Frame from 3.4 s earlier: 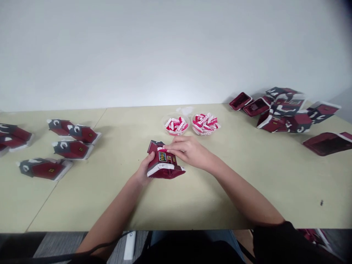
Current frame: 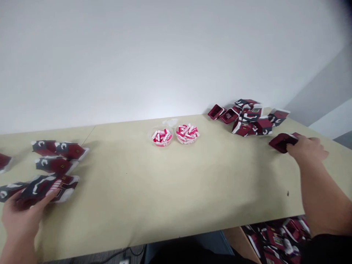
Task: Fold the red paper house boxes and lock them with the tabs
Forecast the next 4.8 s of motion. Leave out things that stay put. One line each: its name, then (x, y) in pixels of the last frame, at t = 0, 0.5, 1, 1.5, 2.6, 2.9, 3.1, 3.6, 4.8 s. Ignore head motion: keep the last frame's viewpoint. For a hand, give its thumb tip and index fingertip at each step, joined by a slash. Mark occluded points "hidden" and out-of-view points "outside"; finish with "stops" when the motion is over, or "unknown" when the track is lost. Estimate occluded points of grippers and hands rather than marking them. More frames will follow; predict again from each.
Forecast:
red house box with dark snowy roof: hidden (34, 188) (13, 187) stops
red house box with dark snowy roof: (284, 142) (269, 150) (248, 161) (173, 156) (135, 156) (134, 156) (133, 157) (141, 155) (163, 165)
red and white striped tab: hidden (42, 185) (21, 185) (16, 188) stops

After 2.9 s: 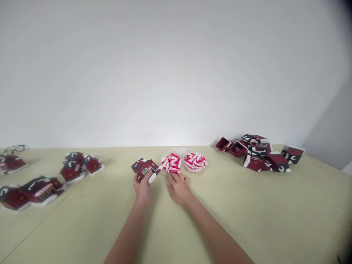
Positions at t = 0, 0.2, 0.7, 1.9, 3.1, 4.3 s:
red house box with dark snowy roof: (146, 170) (146, 171) (151, 173) (168, 180) (168, 181) (173, 183)
left hand: (151, 170)/(144, 171) (151, 171)/(143, 173) (155, 174)/(146, 172) (170, 182)/(165, 176) (172, 182)/(165, 175) (172, 185)/(167, 172)
right hand: (169, 185)/(166, 174) (166, 186)/(165, 176) (177, 183)/(172, 182) (176, 178)/(175, 176) (177, 181)/(172, 178) (174, 185)/(175, 169)

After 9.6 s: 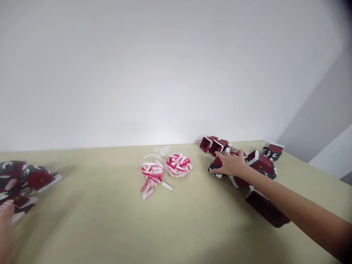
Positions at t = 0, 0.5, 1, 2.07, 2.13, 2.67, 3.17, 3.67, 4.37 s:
red house box with dark snowy roof: (207, 144) (208, 146) (203, 147) (112, 191) (113, 193) (134, 203) (143, 210) (147, 212) (147, 217)
red and white striped tab: (167, 186) (167, 186) (167, 186) (169, 185) (169, 185) (163, 199) (158, 200) (159, 202) (158, 206)
right hand: (211, 167)/(216, 151) (211, 143)/(211, 143) (209, 146)/(206, 144) (169, 187)/(165, 187) (169, 186)/(165, 187) (162, 201)/(161, 188) (161, 209)/(153, 200) (163, 210)/(155, 205) (164, 216)/(154, 213)

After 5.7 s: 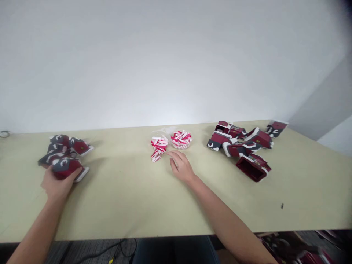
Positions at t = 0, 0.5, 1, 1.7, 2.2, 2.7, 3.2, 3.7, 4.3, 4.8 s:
red house box with dark snowy roof: (218, 141) (220, 138) (215, 135) (185, 172) (162, 178) (142, 155) (146, 156) (152, 160) (154, 163) (153, 163)
red and white striped tab: hidden hidden hidden hidden hidden hidden (167, 150) (161, 161) (156, 160) (155, 161)
right hand: (173, 159)/(165, 153) (214, 146)/(213, 142) (211, 142)/(213, 136) (183, 164)/(181, 155) (158, 159)/(156, 159) (158, 161)/(155, 158) (164, 151)/(166, 155) (159, 165)/(161, 164) (161, 164)/(154, 160) (161, 163)/(154, 160)

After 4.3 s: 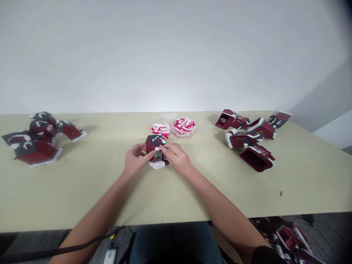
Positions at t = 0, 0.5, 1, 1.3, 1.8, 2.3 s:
red and white striped tab: (158, 148) (158, 149) (157, 150) (155, 152) (156, 152) (156, 160)
left hand: (155, 152)/(150, 148) (155, 152)/(150, 148) (156, 154)/(150, 149) (157, 154)/(149, 149) (155, 156)/(146, 148) (155, 163)/(140, 146)
right hand: (165, 152)/(157, 148) (163, 151)/(156, 149) (162, 152)/(156, 151) (162, 155)/(156, 154) (160, 154)/(164, 150) (162, 158)/(160, 155)

